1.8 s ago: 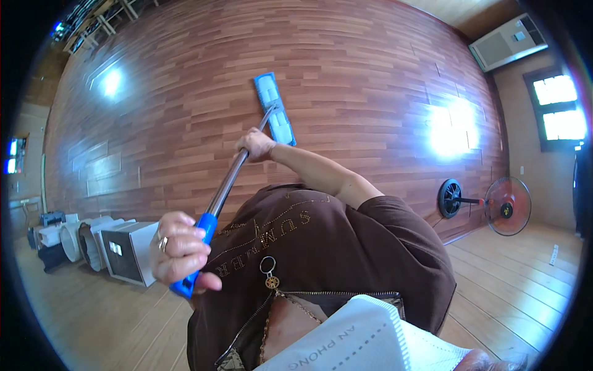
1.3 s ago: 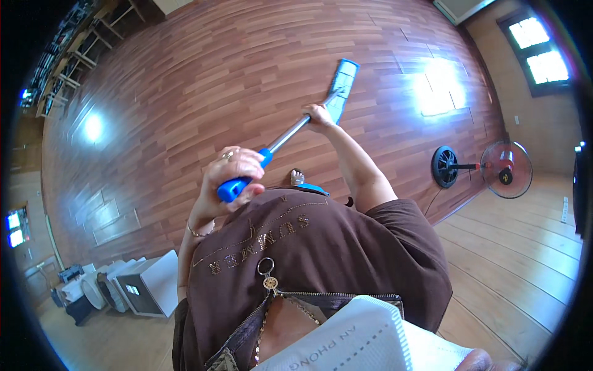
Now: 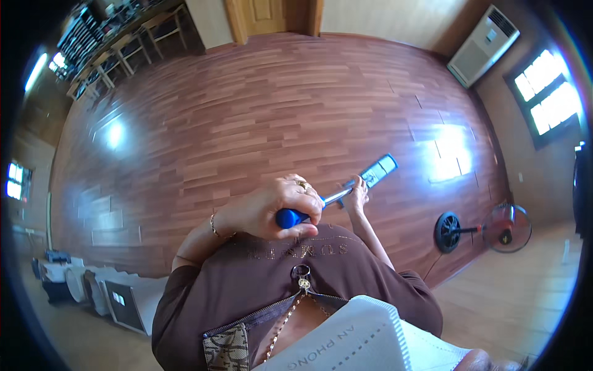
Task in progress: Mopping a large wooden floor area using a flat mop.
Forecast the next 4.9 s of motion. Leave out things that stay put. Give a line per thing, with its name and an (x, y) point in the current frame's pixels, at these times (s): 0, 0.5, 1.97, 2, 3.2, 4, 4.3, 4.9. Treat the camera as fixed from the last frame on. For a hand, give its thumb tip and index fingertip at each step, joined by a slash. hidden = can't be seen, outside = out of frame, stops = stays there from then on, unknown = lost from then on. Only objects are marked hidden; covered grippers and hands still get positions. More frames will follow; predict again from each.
blue flat mop with metal handle: (339, 196) (283, 161) (260, 217) (258, 220) (227, 234) (261, 166) (306, 173) (315, 184)
left hand: (314, 234)/(311, 224) (320, 211)/(309, 208) (269, 204)/(266, 206) (268, 208)/(265, 210) (239, 222)/(236, 228) (279, 165)/(271, 166) (326, 183)/(320, 183) (330, 194)/(329, 192)
right hand: (335, 186)/(355, 177) (284, 171)/(283, 163) (362, 232)/(346, 200) (366, 229)/(347, 198) (296, 232)/(298, 204) (298, 213)/(303, 212) (335, 270)/(353, 249) (427, 261)/(418, 238)

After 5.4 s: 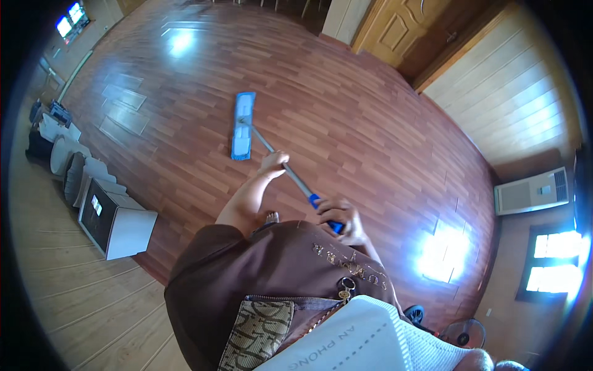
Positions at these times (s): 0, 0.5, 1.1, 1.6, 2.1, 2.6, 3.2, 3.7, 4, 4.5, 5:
blue flat mop with metal handle: (281, 162) (232, 175) (281, 172) (336, 176) (388, 177) (401, 196) (397, 213) (415, 218) (424, 213) (408, 202) (423, 227)
left hand: (290, 165)/(282, 163) (238, 174)/(230, 177) (290, 173)/(282, 175) (294, 161)/(297, 157) (221, 212)/(227, 193) (195, 175)/(185, 150) (222, 122)/(231, 106) unknown
right hand: (320, 229)/(322, 219) (281, 201)/(277, 194) (370, 215)/(353, 188) (276, 182)/(293, 172) (343, 177)/(344, 176) (360, 196)/(365, 193) (361, 201)/(369, 213) (391, 215)/(395, 222) (401, 204)/(403, 211) (367, 177)/(378, 178) (398, 224)/(405, 237)

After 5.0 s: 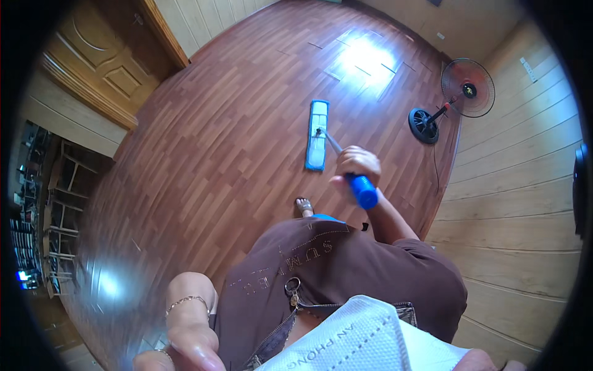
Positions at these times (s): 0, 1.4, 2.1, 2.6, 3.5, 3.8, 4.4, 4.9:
blue flat mop with metal handle: (337, 148) (270, 177) (254, 270) (219, 243) (245, 146) (242, 145) (204, 156) (197, 224)
left hand: (146, 339)/(148, 343) (251, 231)/(241, 216) outside (247, 345)/(235, 336) (233, 194)/(230, 191) (218, 192)/(211, 190) (202, 187)/(191, 191) (235, 221)/(234, 234)
right hand: (324, 183)/(341, 174) (256, 221)/(246, 204) (271, 306)/(260, 304) (230, 262)/(224, 262) (251, 152)/(252, 149) (249, 152)/(250, 150) (214, 172)/(222, 163) (218, 237)/(214, 229)

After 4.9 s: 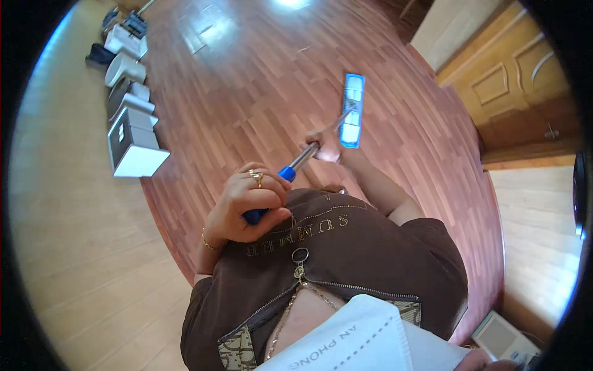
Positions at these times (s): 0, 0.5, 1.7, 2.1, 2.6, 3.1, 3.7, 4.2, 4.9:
blue flat mop with metal handle: (317, 145) (254, 177) (390, 159) (409, 200) (402, 201) (381, 167) (384, 115) (362, 83) (258, 119)
left hand: (289, 215)/(276, 212) (274, 271)/(247, 263) (345, 167)/(343, 162) (377, 192)/(377, 186) (391, 179)/(389, 172) (350, 146)/(348, 137) (357, 114)/(352, 108) (354, 109)/(350, 102) (300, 137)/(278, 138)
right hand: (304, 148)/(313, 147) (253, 189)/(256, 186) (373, 155)/(377, 157) (397, 192)/(400, 199) (398, 200)/(399, 203) (374, 172)/(378, 171) (376, 119)/(383, 124) (354, 95)/(353, 91) (258, 139)/(254, 141)

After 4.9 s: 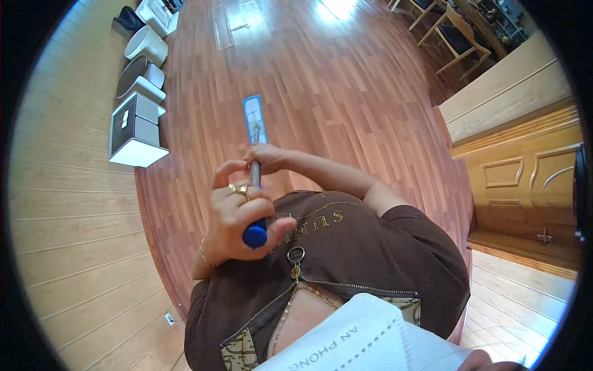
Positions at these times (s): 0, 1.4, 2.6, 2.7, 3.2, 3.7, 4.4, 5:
blue flat mop with metal handle: (256, 162) (400, 133) (421, 146) (414, 131) (371, 78) (325, 68) (306, 91) (383, 123)
left hand: (292, 222)/(269, 220) (385, 173)/(382, 157) (413, 175)/(413, 172) (410, 151)/(410, 150) (377, 101)/(370, 95) (331, 80)/(329, 80) (312, 110)/(307, 109) (386, 144)/(379, 139)
right hand: (253, 171)/(248, 172) (398, 172)/(409, 139) (428, 197)/(423, 204) (418, 163)/(422, 166) (380, 109)/(388, 106) (346, 90)/(348, 89) (364, 104)/(363, 106) (390, 175)/(390, 171)

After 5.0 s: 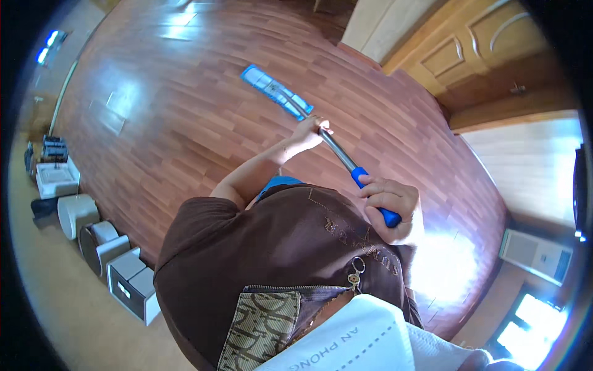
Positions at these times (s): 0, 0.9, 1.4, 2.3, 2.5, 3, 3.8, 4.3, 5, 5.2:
blue flat mop with metal handle: (320, 131) (393, 216) (300, 194) (193, 189) (180, 218) (203, 251) (284, 219) (349, 255) (274, 267) (240, 258)
left hand: (331, 132)/(321, 133) (396, 231)/(391, 225) (319, 193)/(312, 190) (204, 172)/(200, 175) (193, 199)/(192, 205) (214, 228)/(213, 235) (300, 195)/(288, 198) (362, 236)/(357, 232) (295, 240)/(290, 239) (258, 228)/(253, 230)
right hand: (372, 208)/(371, 206) (462, 359)/(487, 331) (408, 314)/(411, 289) (242, 243)/(238, 232) (231, 263)/(228, 257) (252, 280)/(255, 272) (322, 314)/(331, 314) outside/(386, 358) (366, 356)/(368, 335) (309, 322)/(310, 316)

